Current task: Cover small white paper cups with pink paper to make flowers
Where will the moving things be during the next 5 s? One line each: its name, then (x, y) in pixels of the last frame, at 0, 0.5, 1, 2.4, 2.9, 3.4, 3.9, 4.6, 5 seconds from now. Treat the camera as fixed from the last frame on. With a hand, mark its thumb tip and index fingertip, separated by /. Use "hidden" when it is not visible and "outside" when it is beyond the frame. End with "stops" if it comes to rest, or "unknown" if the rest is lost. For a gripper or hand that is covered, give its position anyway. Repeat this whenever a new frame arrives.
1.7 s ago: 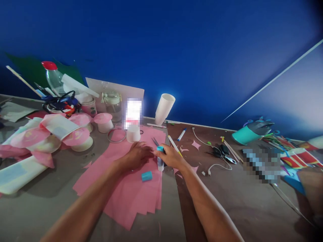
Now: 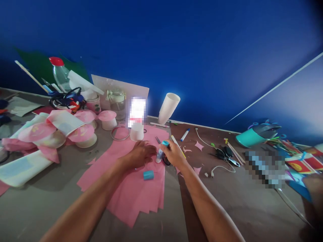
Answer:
glue stick with blue base: (162, 152) (181, 142) (171, 137) (174, 138) stops
left hand: (150, 158)/(157, 156) (151, 158)/(157, 155) (150, 155)/(152, 147) (148, 138)/(145, 139) (146, 136)/(144, 138) (152, 140)/(149, 140) (153, 141)/(149, 143) stops
right hand: (160, 143)/(164, 149) (185, 131)/(181, 136) (175, 139)/(176, 135) (170, 143)/(172, 139) (184, 137)/(182, 136) (157, 146)/(162, 151) (164, 139)/(164, 142) (162, 139)/(162, 144) (161, 140)/(162, 144)

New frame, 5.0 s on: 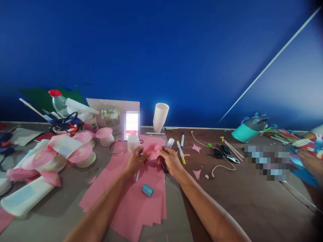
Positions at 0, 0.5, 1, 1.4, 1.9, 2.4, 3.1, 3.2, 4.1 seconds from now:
left hand: (150, 152)/(147, 155) (149, 152)/(146, 154) (154, 154)/(153, 156) (150, 157)/(150, 159) (153, 159)/(148, 162) (152, 156)/(150, 160) (152, 157)/(148, 160) (152, 156)/(149, 160) (150, 151)/(148, 156)
right hand: (156, 149)/(158, 152) (153, 153)/(155, 150) (155, 154)/(157, 146) (156, 156)/(156, 148) (156, 151)/(155, 149) (155, 152)/(152, 152) (154, 151)/(153, 150) (154, 151)/(154, 149) (151, 157)/(152, 151)

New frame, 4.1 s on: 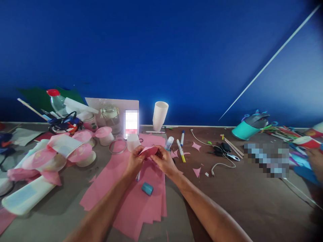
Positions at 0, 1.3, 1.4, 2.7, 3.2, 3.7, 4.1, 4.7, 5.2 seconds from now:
right hand: (151, 155)/(151, 150) (151, 156)/(150, 159) (152, 156)/(152, 160) (154, 151)/(155, 157) (156, 149)/(157, 156) (155, 150)/(154, 153) (156, 150)/(156, 155) (156, 149)/(160, 156) (154, 153)/(155, 159)

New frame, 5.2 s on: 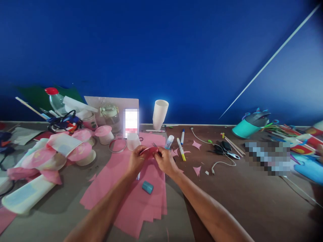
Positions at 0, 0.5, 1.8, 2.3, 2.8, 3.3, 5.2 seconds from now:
pink paper circle: (150, 151) (150, 149) (154, 149) (158, 145) (156, 149) (156, 150) (151, 148)
right hand: (154, 152)/(155, 157) (152, 152)/(155, 158) (154, 149)/(154, 151) (162, 144)/(162, 150) (157, 148)/(156, 150) (156, 150)/(155, 148) (155, 148)/(157, 142)

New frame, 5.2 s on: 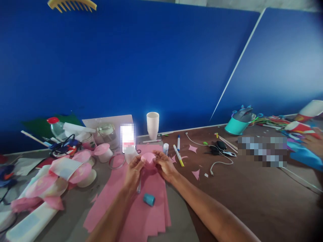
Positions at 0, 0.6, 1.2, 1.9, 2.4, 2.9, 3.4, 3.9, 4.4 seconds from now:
pink paper circle: (148, 159) (143, 160) (130, 174) (133, 185) (130, 177) (131, 176) (130, 179) (130, 178) hidden
white pen with light blue cap: (139, 186) (139, 186) (142, 179) (156, 155) (152, 158) (143, 172) (150, 160) (151, 165) (145, 172)
left hand: (147, 158)/(146, 159) (143, 158)/(141, 157) (127, 169)/(124, 166) (131, 179)/(130, 174) (132, 178)/(130, 174) (135, 184)/(136, 178) (128, 179)/(125, 173) (128, 181)/(130, 173) (120, 173)/(120, 169)
right hand: (152, 159)/(153, 152) (151, 158)/(150, 155) (145, 180)/(135, 178) (156, 158)/(154, 156) (154, 157)/(155, 157) (141, 175)/(146, 173) (152, 159)/(153, 158) (148, 168)/(143, 166) (148, 176)/(141, 170)

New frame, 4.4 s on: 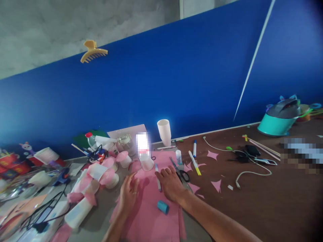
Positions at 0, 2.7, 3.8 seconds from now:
white pen with light blue cap: (158, 179) (164, 169) (150, 180)
small white paper cup: (146, 162) (148, 181) (149, 187)
left hand: (137, 178)/(137, 174) (143, 178)/(144, 170) (147, 183)/(151, 180)
right hand: (163, 183)/(156, 176) (165, 169)/(161, 167) (156, 181)/(159, 180)

